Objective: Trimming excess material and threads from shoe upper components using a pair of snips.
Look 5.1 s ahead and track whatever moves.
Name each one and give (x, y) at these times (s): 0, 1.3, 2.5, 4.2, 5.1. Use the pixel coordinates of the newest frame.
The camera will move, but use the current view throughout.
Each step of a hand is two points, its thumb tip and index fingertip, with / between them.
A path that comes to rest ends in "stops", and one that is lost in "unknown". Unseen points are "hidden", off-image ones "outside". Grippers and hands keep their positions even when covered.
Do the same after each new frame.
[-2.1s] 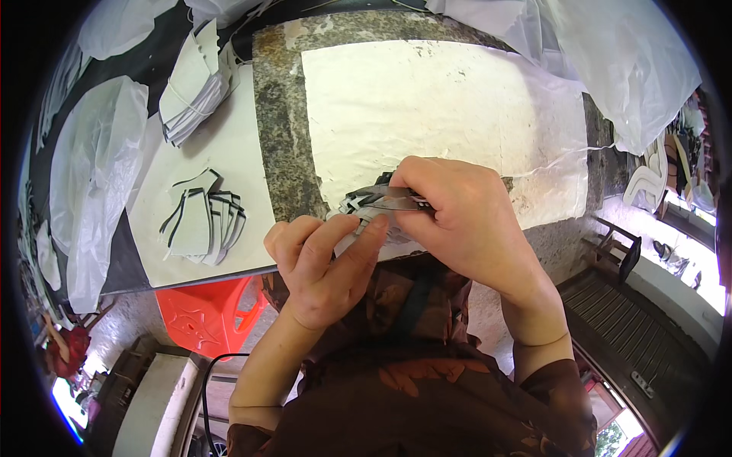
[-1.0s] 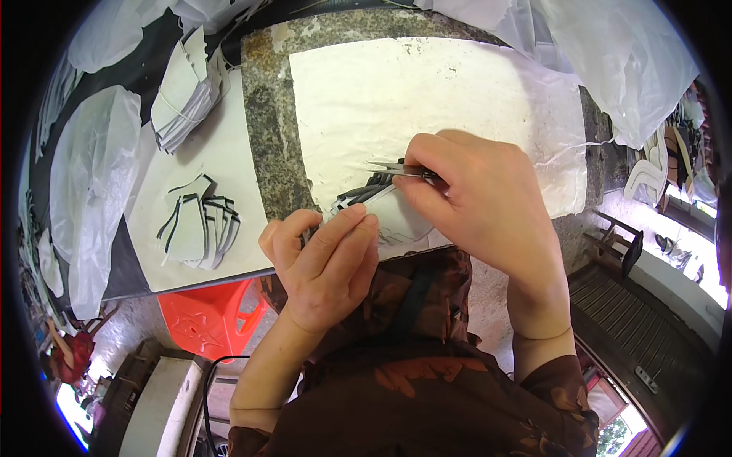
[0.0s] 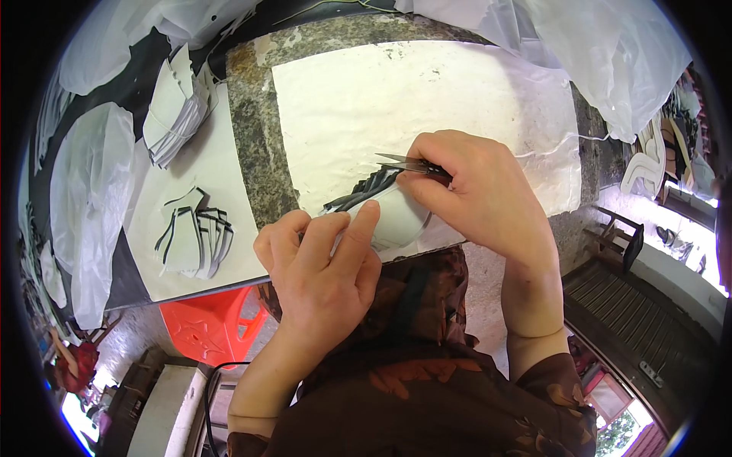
metal thread snips: (416, 165) (420, 154) (447, 181) (464, 216) (431, 240)
grey shoe upper piece with black edge: (384, 217) (384, 217) (375, 223) (384, 243) (373, 263)
long thin white tape: (544, 151) (549, 151) (548, 164) (562, 175) (551, 163)
left hand: (358, 245)/(371, 208) (362, 244)/(386, 197) (366, 242)/(352, 208) (398, 266)/(388, 228) (389, 248)/(387, 234)
right hand: (415, 174)/(422, 171) (412, 166)/(415, 156) (418, 210)/(420, 198) (423, 238)/(423, 221) (435, 245)/(423, 224)

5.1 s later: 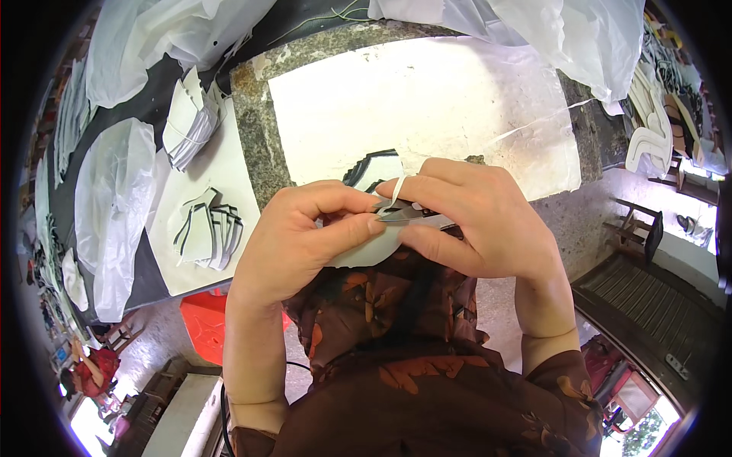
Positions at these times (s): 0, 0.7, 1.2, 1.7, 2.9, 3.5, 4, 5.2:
metal thread snips: (412, 215) (410, 196) (440, 212) (364, 298) (403, 217) (361, 204) (360, 206) (378, 195)
grey shoe upper piece with black edge: (366, 246) (387, 240) (244, 260) (192, 231) stops
long thin white tape: (520, 128) (538, 126) (509, 143) (464, 178) (495, 143) (483, 127) stops
left hand: (374, 225)/(374, 215) (391, 223)/(391, 214) (249, 256)/(252, 247) (264, 264)/(272, 217) (354, 261)/(356, 241) (354, 255)/(359, 231) (355, 257)/(357, 237) (355, 241)/(352, 227)
right hand: (416, 220)/(402, 200) (412, 219)/(405, 193) (423, 224)/(410, 207) (378, 294)/(355, 281) (378, 227)/(380, 213) (362, 213)/(365, 199) (360, 214)/(365, 198) (380, 202)/(383, 193)

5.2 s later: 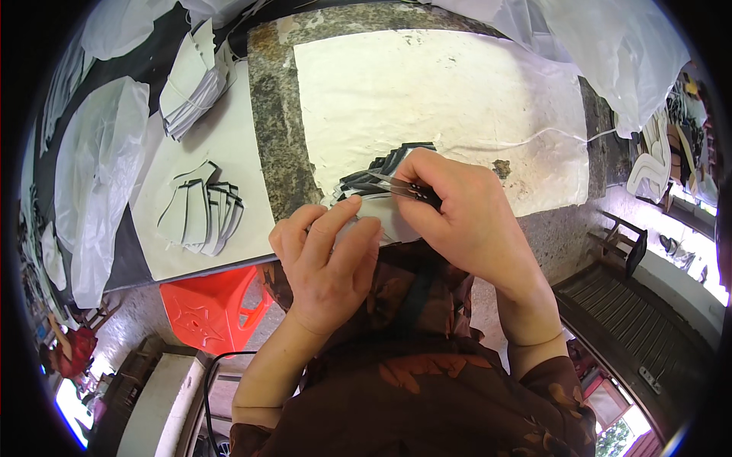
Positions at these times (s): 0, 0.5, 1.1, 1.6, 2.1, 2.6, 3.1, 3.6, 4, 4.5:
metal thread snips: (406, 190) (415, 198) (422, 195) (439, 186) (443, 177) (442, 166) (438, 162) (450, 192) (468, 184) (478, 188)
grey shoe upper piece with black edge: (380, 215) (380, 215) (380, 215) (380, 215) (380, 215) (380, 215) (380, 215) (396, 214) (395, 215) (405, 226)
long thin white tape: (526, 139) (526, 143) (529, 141) (542, 135) (546, 132) (548, 130) (551, 131) (556, 132) (566, 133) (576, 154)
left hand: (371, 234)/(371, 221) (369, 230)/(366, 219) (367, 228)/(371, 203) (363, 236)/(380, 204) (359, 237)/(398, 203) (361, 238)/(402, 201) (358, 231)/(379, 192) (370, 215)/(369, 189) (367, 200)/(365, 200) (417, 219)/(401, 185)
right hand: (408, 197)/(411, 187) (403, 201)/(411, 197) (410, 197)/(418, 194) (426, 193)/(433, 188) (443, 183)/(443, 179) (438, 176)/(443, 172) (430, 178)/(438, 164) (437, 194)/(429, 181) (434, 189)/(432, 175) (444, 214)/(440, 207)

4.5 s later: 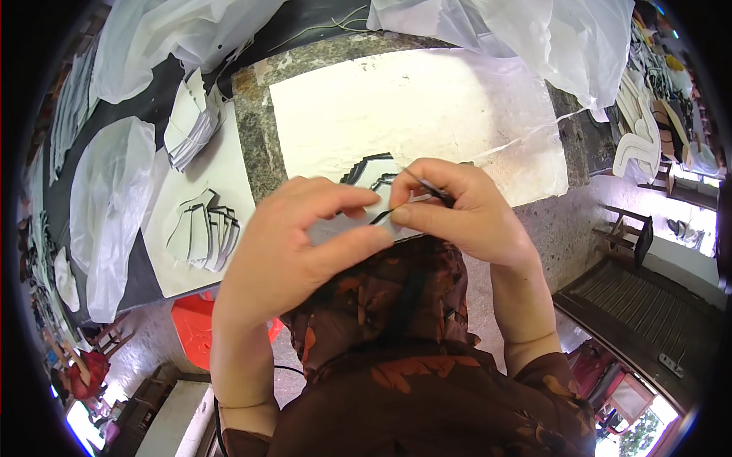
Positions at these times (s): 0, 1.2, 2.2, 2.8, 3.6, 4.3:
metal thread snips: (430, 187) (397, 223) (413, 232) (371, 292) (387, 288) (387, 214)
grey shoe upper piece with black edge: (366, 228) (363, 257) (192, 247) (186, 238) stops
long thin white tape: (522, 138) (513, 132) (494, 147) (477, 177) (374, 265) (463, 144)
left hand: (369, 219)/(358, 193) (372, 239)/(374, 229) (190, 244)/(186, 223) (353, 262)/(352, 248) (357, 279)/(360, 261) (346, 262)/(350, 239)
right hand: (400, 215)/(398, 210) (387, 241)/(389, 216) (404, 245)/(383, 221) (388, 287)/(366, 274) (397, 280)/(381, 273) (370, 224)/(372, 210)

